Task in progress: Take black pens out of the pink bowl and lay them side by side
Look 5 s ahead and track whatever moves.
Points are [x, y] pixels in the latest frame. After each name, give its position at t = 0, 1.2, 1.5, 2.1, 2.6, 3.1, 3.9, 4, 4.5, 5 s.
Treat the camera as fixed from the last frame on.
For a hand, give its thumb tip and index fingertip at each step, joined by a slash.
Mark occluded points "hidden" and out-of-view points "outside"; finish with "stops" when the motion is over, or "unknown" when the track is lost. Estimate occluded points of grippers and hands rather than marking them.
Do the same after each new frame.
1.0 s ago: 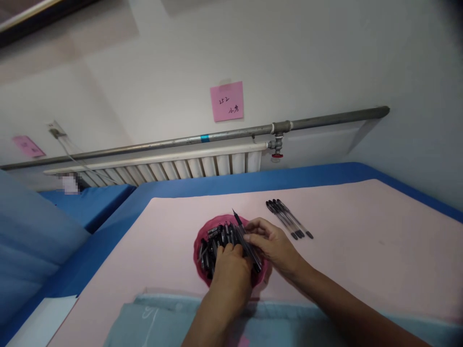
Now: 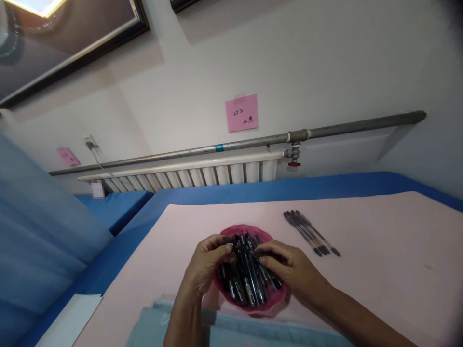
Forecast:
black pen with clear barrel: [252, 252] [252, 253] [252, 254] [252, 255] [252, 255] [260, 237] [261, 237] [263, 235] [268, 229] [268, 230]
left hand: [234, 245]/[232, 241] [231, 237]/[225, 236] [232, 238]/[225, 237] [232, 238]/[225, 238] [228, 234]/[224, 234] [220, 260]/[222, 257] [235, 269]/[241, 262] [236, 270]/[242, 263] [237, 252]/[239, 251] [236, 250]/[235, 247]
right hand: [262, 257]/[253, 254] [260, 257]/[255, 257] [261, 258]/[252, 256] [260, 262]/[251, 260] [258, 258]/[254, 262] [264, 241]/[260, 240] [265, 241]/[261, 242] [266, 239]/[262, 240] [271, 233]/[270, 237] [268, 235]/[267, 240]

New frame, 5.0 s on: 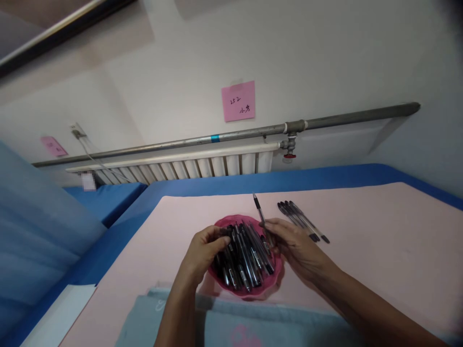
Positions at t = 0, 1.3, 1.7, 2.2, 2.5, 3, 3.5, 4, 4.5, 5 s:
left hand: [230, 239]/[229, 236] [253, 275]/[264, 273] [250, 278]/[256, 277] [259, 270]/[262, 270] [258, 252]/[255, 250] [259, 249]/[257, 249] [262, 247]/[259, 248] [259, 246]/[254, 248] stops
right hand: [263, 224]/[261, 228] [262, 225]/[262, 229] [262, 226]/[262, 230] [262, 225]/[264, 230] [265, 225]/[268, 229] [263, 227]/[268, 233] [260, 232]/[259, 231] [260, 231]/[262, 234] [259, 232]/[260, 235] [258, 235]/[257, 235]

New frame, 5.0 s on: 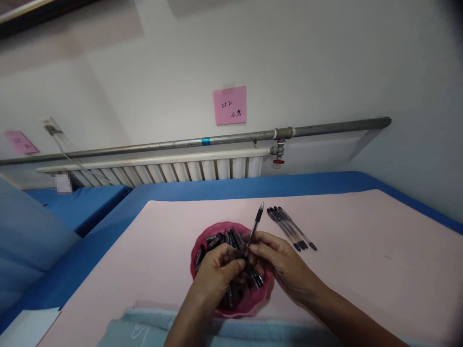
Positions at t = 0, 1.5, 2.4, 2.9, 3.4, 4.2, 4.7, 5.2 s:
black pen with clear barrel: [254, 229] [257, 226] [222, 259] [220, 255] [244, 231] [302, 225] stops
left hand: [249, 258]/[244, 260] [213, 245]/[215, 245] [203, 230]/[203, 225] [204, 231]/[201, 224] [222, 236]/[221, 231] [201, 233]/[199, 230] [199, 241]/[203, 241] [204, 254]/[206, 253]
right hand: [248, 245]/[247, 245] [252, 237]/[253, 240] [240, 283]/[231, 284] [240, 280]/[230, 282] [252, 246]/[248, 243] [296, 224]/[287, 225] [250, 269]/[237, 272] [255, 255]/[243, 253]

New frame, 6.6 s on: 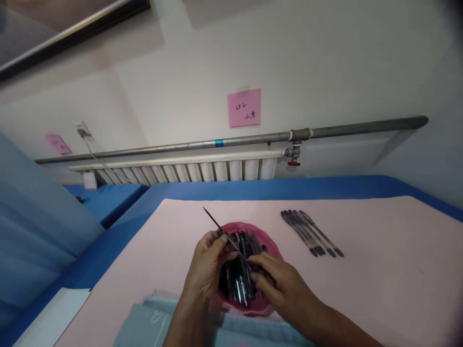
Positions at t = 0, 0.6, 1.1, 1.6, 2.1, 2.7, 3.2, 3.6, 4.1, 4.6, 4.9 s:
clear pen barrel: [255, 269] [252, 263] hidden hidden hidden hidden hidden [255, 260] [252, 264] [248, 264] [248, 264]
left hand: [230, 232]/[226, 237] [229, 238]/[225, 245] [222, 229]/[219, 249] [195, 222]/[202, 251] [198, 221]/[204, 251] [210, 225]/[210, 250] [235, 256]/[237, 254] [231, 249]/[233, 252] [229, 234]/[223, 236] stops
right hand: [255, 271]/[244, 266] [256, 262]/[245, 249] [284, 229]/[273, 232] [345, 202]/[314, 229] [333, 204]/[308, 232] [272, 243]/[278, 254] [262, 272]/[252, 265] [262, 269]/[251, 261] [256, 267]/[251, 269] [256, 271]/[250, 276] [255, 273]/[249, 276]

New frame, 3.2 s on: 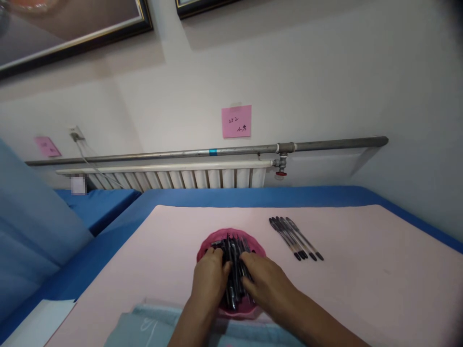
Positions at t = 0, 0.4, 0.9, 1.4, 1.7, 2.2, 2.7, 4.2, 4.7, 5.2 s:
clear pen barrel: hidden [243, 264] [240, 268] [237, 268] [236, 267] [236, 266] [243, 256] [238, 277] [246, 263] [258, 252]
thin black pen refill: hidden hidden [213, 232] [210, 233] [211, 232] [215, 234] [232, 230] [219, 248] hidden hidden
left hand: [225, 261]/[227, 259] [221, 254]/[224, 257] [220, 239]/[214, 241] [219, 237]/[214, 238] [219, 237]/[214, 239] [225, 240]/[222, 242] [178, 226]/[191, 238] [212, 232]/[211, 241] [213, 234]/[211, 240] [231, 259]/[232, 259]
right hand: [249, 275]/[241, 269] [250, 272]/[240, 265] [244, 270]/[240, 272] [243, 274]/[238, 278] [243, 276]/[238, 278] [244, 275]/[237, 277] [244, 261]/[241, 264] [240, 278]/[234, 282] [246, 261]/[247, 266] [256, 247]/[258, 247]

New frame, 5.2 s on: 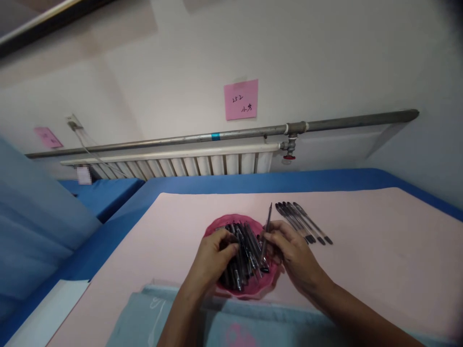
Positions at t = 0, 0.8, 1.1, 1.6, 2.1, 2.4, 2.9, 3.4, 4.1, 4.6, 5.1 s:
clear pen barrel: [265, 237] [268, 234] [272, 229] [272, 229] [272, 228] [269, 227] [268, 228] [266, 227] [267, 226] [266, 226] [263, 225]
left hand: [236, 244]/[238, 244] [262, 260]/[268, 262] [261, 250]/[260, 247] [262, 253]/[262, 251] [261, 251]/[259, 251] [258, 251]/[257, 251] [258, 250]/[257, 250] [259, 250]/[256, 250] [257, 249]/[256, 251] [221, 227]/[224, 231] [212, 227]/[214, 228]
right hand: [263, 233]/[265, 232] [267, 229]/[270, 229] [271, 226]/[277, 228] [270, 228]/[274, 230] [265, 230]/[266, 229] [262, 231]/[267, 238] [261, 234]/[266, 237] [261, 235]/[264, 238] stops

